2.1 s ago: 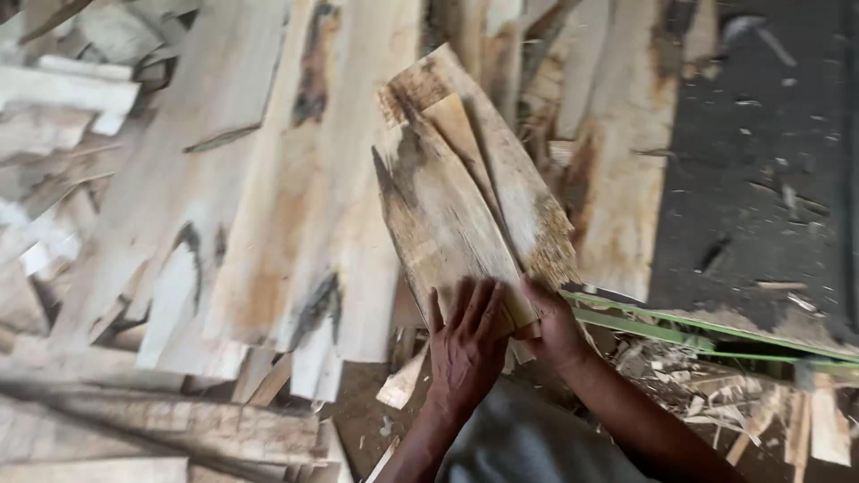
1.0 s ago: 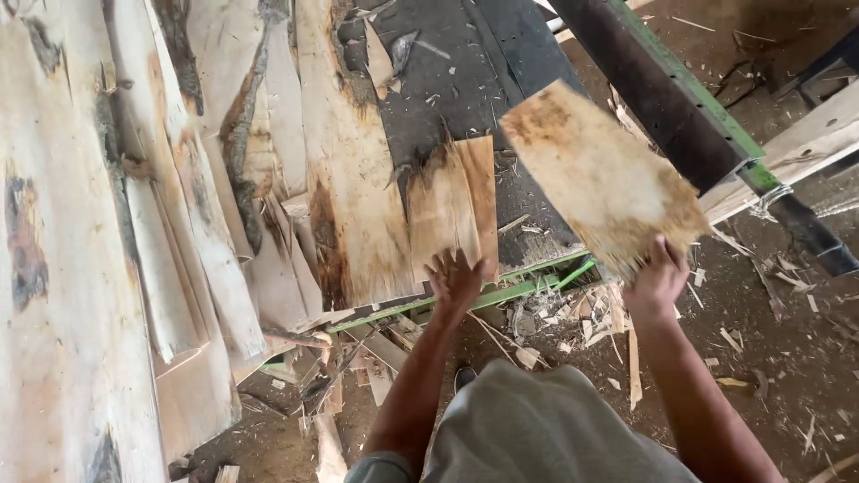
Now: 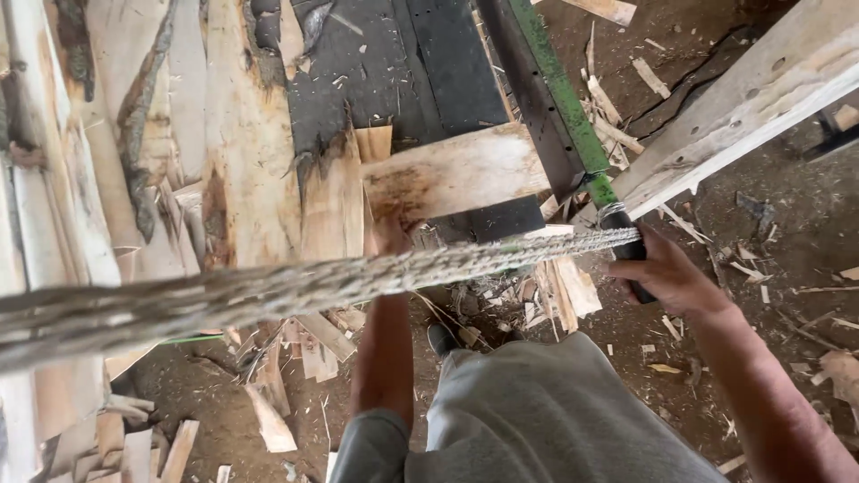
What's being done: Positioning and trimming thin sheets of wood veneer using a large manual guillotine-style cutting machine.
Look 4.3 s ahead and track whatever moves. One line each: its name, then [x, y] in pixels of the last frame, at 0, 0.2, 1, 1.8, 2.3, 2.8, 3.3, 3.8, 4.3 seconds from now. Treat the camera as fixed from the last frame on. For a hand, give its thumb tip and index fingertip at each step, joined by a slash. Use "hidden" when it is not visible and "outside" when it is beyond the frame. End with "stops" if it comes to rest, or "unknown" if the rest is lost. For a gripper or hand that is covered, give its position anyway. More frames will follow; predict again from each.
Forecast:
short veneer piece with speckled brown end: [454, 174] [454, 160] [432, 171] [454, 153] [475, 136] [467, 135] [447, 142] [445, 119] [471, 138]
green guillotine blade arm with black handle: [553, 107] [563, 91] [542, 104] [543, 106] [536, 118] [527, 140] [530, 120] [529, 109] [525, 119]
left hand: [395, 201]/[400, 198] [391, 193]/[394, 196] [370, 208]/[373, 200] [466, 207]/[461, 209] [481, 191]/[475, 191] [472, 194]/[472, 200] [494, 186]/[449, 171] [439, 183]/[445, 187] [455, 196]/[457, 197]
right hand: [607, 267]/[610, 229] [629, 255]/[627, 204] [615, 274]/[614, 225] [615, 259]/[616, 231] [608, 266]/[610, 245] [579, 280]/[588, 263] [595, 270]/[605, 253] [604, 269]/[603, 245] [595, 273]/[600, 250]

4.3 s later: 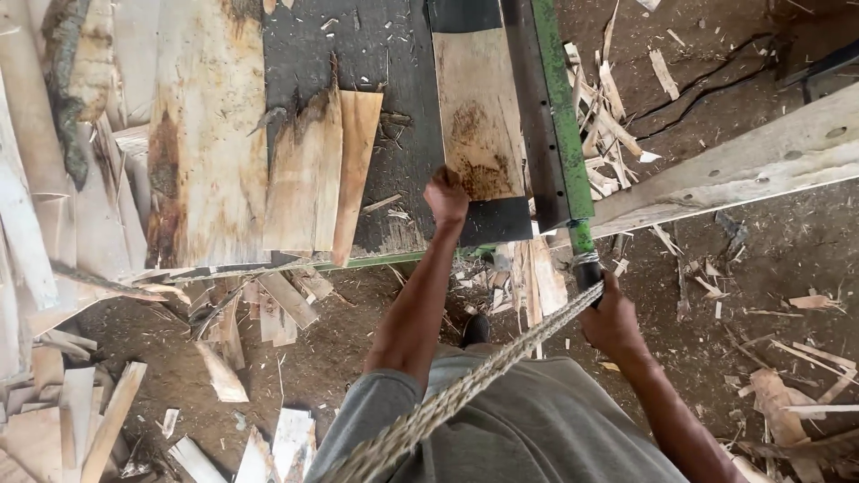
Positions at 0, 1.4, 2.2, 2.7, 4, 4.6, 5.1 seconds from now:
short veneer piece with speckled brown end: [479, 114] [123, 263] outside hidden hidden hidden hidden
short pale veneer piece with dark streak: [303, 177] [303, 177] [303, 177] [303, 177] [350, 179] [427, 192] [467, 154]
green guillotine blade arm with black handle: [552, 121] hidden hidden hidden [527, 199] [527, 199] [596, 114]
left hand: [448, 180]/[451, 183] [189, 321]/[188, 300] outside unknown

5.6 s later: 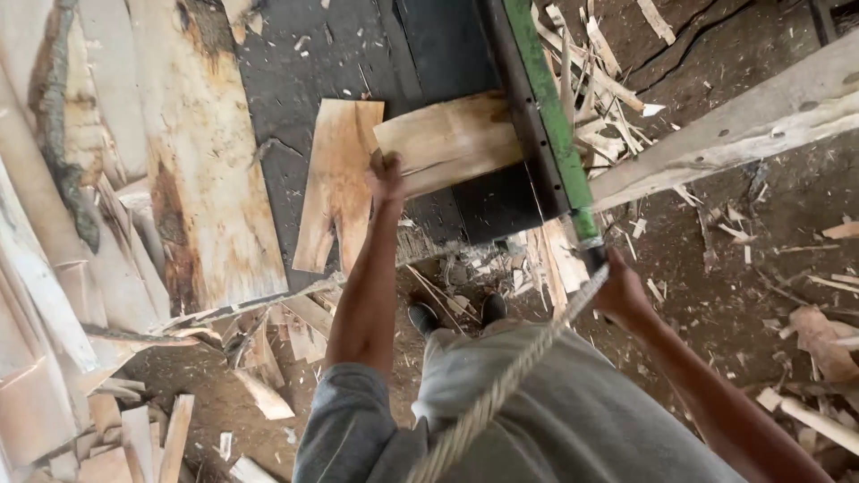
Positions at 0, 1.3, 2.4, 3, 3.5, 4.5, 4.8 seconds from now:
short pale veneer piece with dark streak: [450, 142] [464, 108] [471, 111] [357, 160] [232, 306] hidden hidden
short orange veneer piece with forked end: [338, 184] [338, 184] [338, 184] [338, 184] [338, 184] [358, 217] [326, 235]
green guillotine blade arm with black handle: [540, 114] [565, 100] [530, 98] [484, 90] [468, 144] [422, 297] [422, 297]
left hand: [396, 156]/[395, 159] [428, 139]/[431, 142] [478, 143]/[459, 146] [388, 184]/[374, 182] [260, 333]/[251, 323] [333, 345]/[340, 327] [349, 284]/[348, 265]
right hand: [590, 279]/[593, 250] [611, 277]/[620, 249] [580, 271]/[599, 246] [614, 256]/[645, 236] [427, 296]/[423, 265] [411, 260]/[442, 227] [411, 265]/[411, 262]

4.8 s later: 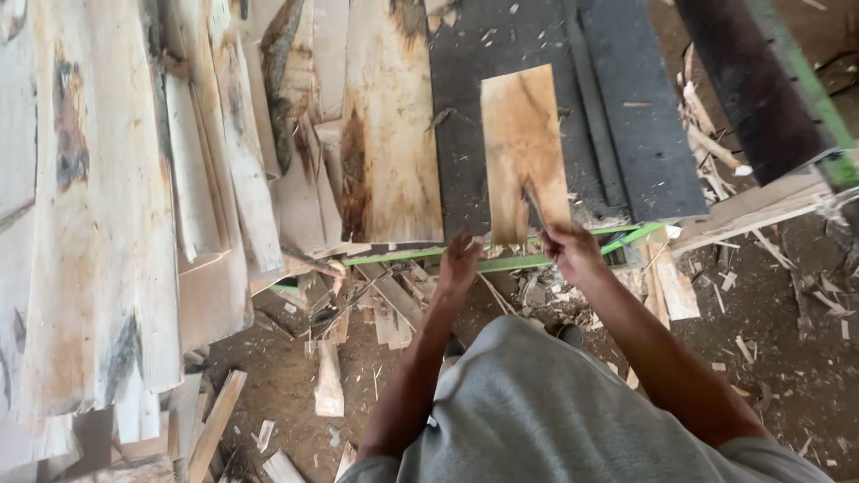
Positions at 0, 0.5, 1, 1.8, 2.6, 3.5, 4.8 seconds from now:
short orange veneer piece with forked end: [525, 154] [427, 170] [303, 227] outside stops
long split veneer sheet with dark knot: [101, 215] [101, 215] [101, 215] [101, 215] [155, 160] [200, 162] [410, 85]
wide veneer sheet with bark-edged holes: hidden hidden hidden hidden hidden outside [46, 213]
left hand: [480, 240]/[472, 228] [461, 254]/[459, 245] [386, 321]/[404, 281] [278, 331]/[241, 326] [289, 282]/[262, 271] [174, 318]/[158, 312] [310, 206]/[268, 190]
right hand: [550, 224]/[547, 224] [513, 232]/[505, 225] [391, 232]/[386, 231] [334, 267]/[318, 259] [285, 221]/[288, 198] [330, 218]/[321, 181] [514, 111]/[511, 107]

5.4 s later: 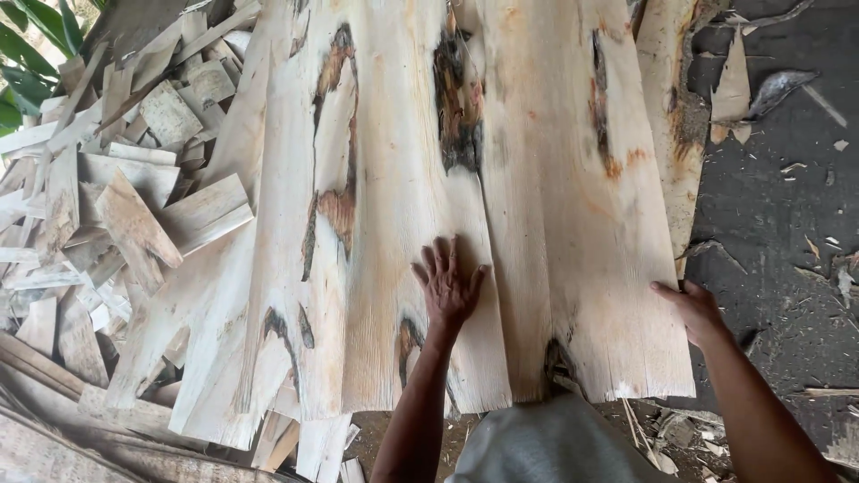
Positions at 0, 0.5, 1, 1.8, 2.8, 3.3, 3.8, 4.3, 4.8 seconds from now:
long split veneer sheet with dark knot: [584, 188] [592, 195] [668, 220] [796, 271] [768, 272] [802, 316] [799, 275] [711, 290] [793, 268]
wide veneer sheet with bark-edged holes: [383, 215] [378, 217] [379, 222] [393, 209] [369, 176] stops
left hand: [485, 266]/[451, 235] [477, 265]/[449, 240] [472, 263]/[446, 237] [475, 260]/[453, 234] [574, 357]/[563, 326] [604, 391]/[600, 406] [692, 385]/[684, 396] [604, 336]/[612, 344] [639, 370]/[644, 355]
right hand: [655, 285]/[663, 284] [675, 299]/[696, 299] [775, 317]/[805, 327] outside [796, 472]/[789, 450] outside outside/[733, 457] [768, 475]/[804, 462] outside

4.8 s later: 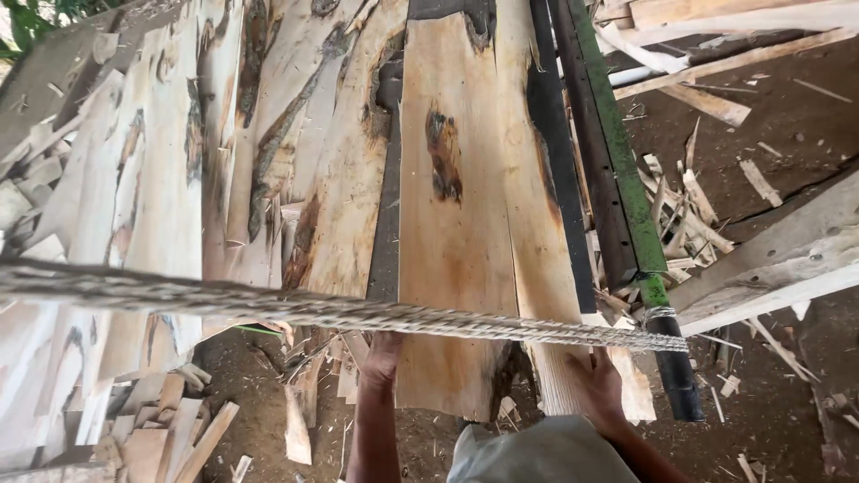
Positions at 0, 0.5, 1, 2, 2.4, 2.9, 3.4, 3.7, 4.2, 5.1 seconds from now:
long split veneer sheet with dark knot: [476, 215] [464, 184] [484, 222] [520, 231] [521, 229] [515, 229] [501, 216] [482, 235] [478, 225] [475, 213]
left hand: [394, 313]/[408, 304] [558, 287]/[533, 264] [441, 340]/[399, 326] [465, 317]/[460, 310] [465, 329]/[446, 313] [469, 306]/[464, 286] [454, 279]/[452, 260] [426, 307]/[401, 286] [562, 317]/[534, 278] [432, 249]/[434, 255]
right hand: [569, 359]/[581, 343] [564, 358]/[546, 350] [566, 353]/[563, 355] [630, 362]/[625, 361] [621, 357]/[624, 364] [704, 355]/[679, 317] [690, 344]/[679, 285] [685, 344]/[681, 289] [674, 341]/[671, 298] [679, 353]/[680, 300]

